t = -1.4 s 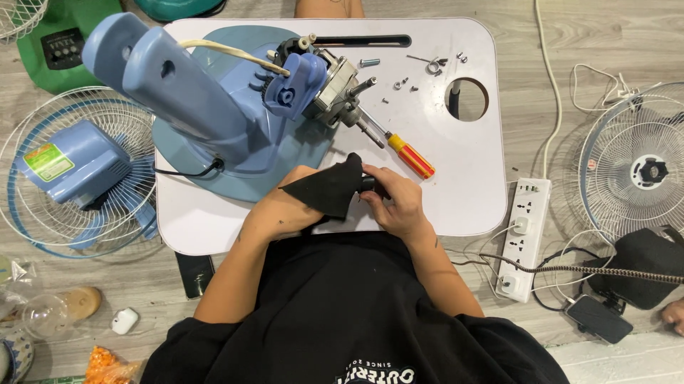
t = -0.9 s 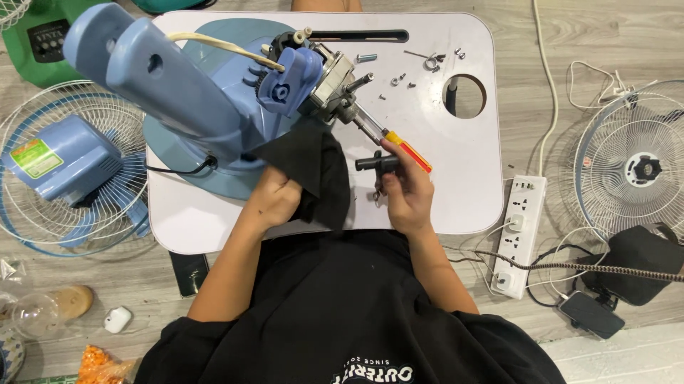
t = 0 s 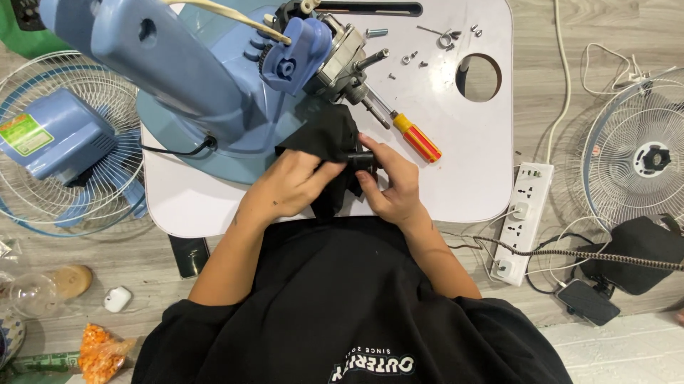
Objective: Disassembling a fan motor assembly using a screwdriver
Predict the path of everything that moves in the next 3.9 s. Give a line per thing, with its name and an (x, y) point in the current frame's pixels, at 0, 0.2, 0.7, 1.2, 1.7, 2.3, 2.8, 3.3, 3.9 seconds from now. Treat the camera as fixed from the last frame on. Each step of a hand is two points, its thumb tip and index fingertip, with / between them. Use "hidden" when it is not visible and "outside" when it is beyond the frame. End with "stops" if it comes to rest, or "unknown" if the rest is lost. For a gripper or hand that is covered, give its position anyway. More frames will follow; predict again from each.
black cloth: (326, 144) (326, 144) (326, 141) (328, 146) (331, 149) (332, 147) (330, 155) (315, 158) (303, 155)
small black cylindrical fan part: (362, 160) (361, 161) (362, 161) (368, 177) (368, 176) (371, 178) (371, 184) (368, 174) (394, 137)
left hand: (336, 167)/(339, 162) (325, 165)/(337, 157) (325, 159)/(342, 147) (346, 187)/(342, 149) (353, 183)/(350, 150) (350, 181)/(351, 166) (352, 187)/(346, 177) (343, 170)/(337, 159) (319, 160)/(315, 144)
right hand: (353, 170)/(358, 134) (355, 171)/(356, 139) (356, 167)/(358, 134) (358, 190)/(373, 135) (354, 181)/(362, 129) (355, 181)/(368, 127) (354, 189)/(358, 133) (369, 180)/(372, 137) (394, 156)/(394, 128)

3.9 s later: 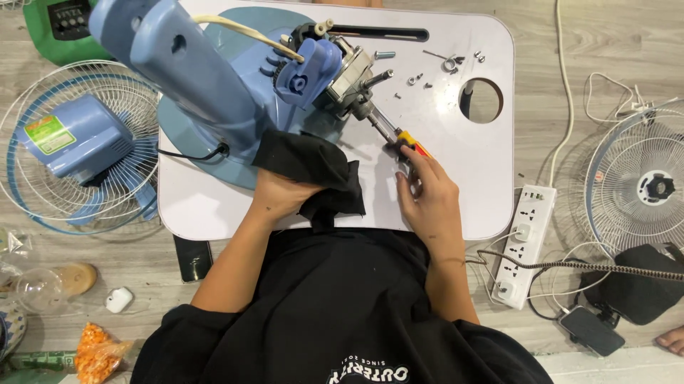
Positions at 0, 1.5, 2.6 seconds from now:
black cloth: (313, 169) (382, 198) (352, 208)
left hand: (328, 174)/(324, 158) (291, 133)/(259, 88) (289, 70)/(244, 29)
right hand: (399, 172)/(400, 146) (405, 191)/(409, 189) (379, 204)/(372, 195)

